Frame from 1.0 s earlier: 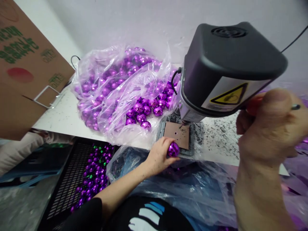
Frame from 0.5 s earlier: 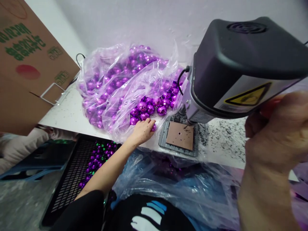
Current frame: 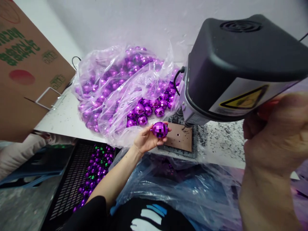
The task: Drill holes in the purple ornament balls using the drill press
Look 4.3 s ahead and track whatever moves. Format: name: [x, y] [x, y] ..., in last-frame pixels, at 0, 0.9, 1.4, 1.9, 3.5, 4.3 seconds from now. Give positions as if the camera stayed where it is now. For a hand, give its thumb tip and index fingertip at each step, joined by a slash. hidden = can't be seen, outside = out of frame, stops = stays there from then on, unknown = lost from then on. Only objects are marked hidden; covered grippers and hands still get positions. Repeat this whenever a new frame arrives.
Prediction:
drill press lever with red knob: [268, 109] hidden hidden hidden [228, 142] hidden
purple ornament ball: [160, 130] [167, 130] [178, 132] [182, 133] [181, 133] [163, 174]
left hand: [155, 123]/[167, 124] [170, 131]/[169, 123] [184, 140]/[179, 125] [186, 139]/[183, 127] [186, 139]/[182, 129] [153, 126]/[151, 120]
right hand: [297, 96]/[251, 111] [300, 67]/[255, 96] unknown

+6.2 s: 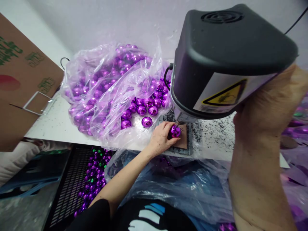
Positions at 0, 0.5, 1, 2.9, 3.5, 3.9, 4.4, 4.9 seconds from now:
drill press lever with red knob: hidden [253, 102] [229, 135] hidden hidden hidden hidden [244, 124]
purple ornament ball: [175, 132] [176, 131] [176, 131] [164, 181] hidden hidden hidden hidden
purple ornament ball: [147, 121] [147, 121] [147, 121] [146, 121] [161, 128] [169, 128] [175, 130] [176, 131]
left hand: [180, 137]/[176, 125] [180, 136]/[176, 126] [180, 136]/[176, 127] [153, 124]/[148, 118] [165, 129]/[162, 118] [174, 134]/[169, 120] [181, 135]/[177, 124] [180, 135]/[176, 126]

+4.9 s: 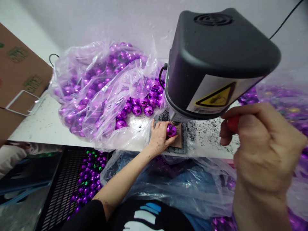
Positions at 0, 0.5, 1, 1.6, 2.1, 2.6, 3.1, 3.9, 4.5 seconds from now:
drill press lever with red knob: [234, 124] [220, 131] [212, 137] [244, 98] [244, 100] [243, 106] [242, 106] [242, 106] hidden
purple ornament ball: [171, 131] [171, 131] [171, 130] [171, 131] [161, 141] [160, 156] [157, 164] hidden hidden
purple ornament ball: [148, 111] [148, 111] [148, 111] [148, 111] [148, 111] [148, 111] [148, 111] [148, 110] [158, 128]
left hand: [175, 135]/[171, 126] [175, 135]/[172, 125] [175, 135]/[171, 125] [175, 137]/[171, 126] [167, 148]/[162, 130] [161, 160]/[161, 144] [154, 161]/[157, 155] [154, 112]/[149, 107] [156, 124]/[160, 123]
right hand: [239, 115]/[223, 117] [221, 130]/[213, 128] [206, 135]/[202, 131] [276, 71]/[233, 101] [271, 77]/[230, 98] [272, 84]/[230, 100] [269, 91]/[230, 105] [262, 89]/[229, 105] [255, 58]/[231, 87]

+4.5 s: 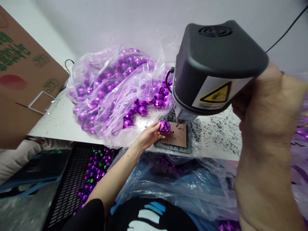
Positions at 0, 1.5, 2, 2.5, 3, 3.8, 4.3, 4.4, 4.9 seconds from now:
drill press lever with red knob: hidden [237, 122] [225, 133] [222, 134] [221, 134] [219, 135] [216, 135] [214, 135] [246, 98]
purple ornament ball: [164, 127] [176, 130] stops
left hand: [162, 123]/[166, 123] [179, 135]/[177, 125] stops
right hand: [254, 61]/[234, 87] [245, 110]/[227, 115] [224, 130]/[220, 122] [225, 133]/[218, 124] [221, 134]/[216, 126] [221, 135]/[212, 128] [218, 136]/[210, 127] [214, 135]/[210, 126] [268, 86]/[234, 103]

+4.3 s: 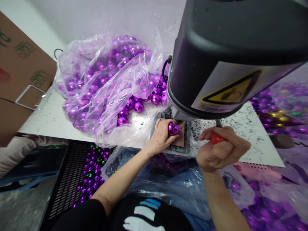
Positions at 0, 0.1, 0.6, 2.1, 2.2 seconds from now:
drill press lever with red knob: [218, 139] [214, 138] [263, 97] hidden hidden
purple ornament ball: [173, 128] [173, 128] [173, 129] [149, 141] [147, 140]
left hand: [177, 134]/[174, 124] [177, 134]/[174, 124] [176, 135]/[174, 123] [139, 134]/[151, 137] [137, 134]/[148, 137]
right hand: [219, 139]/[211, 129] [215, 138]/[210, 128] [301, 80]/[243, 103] unknown

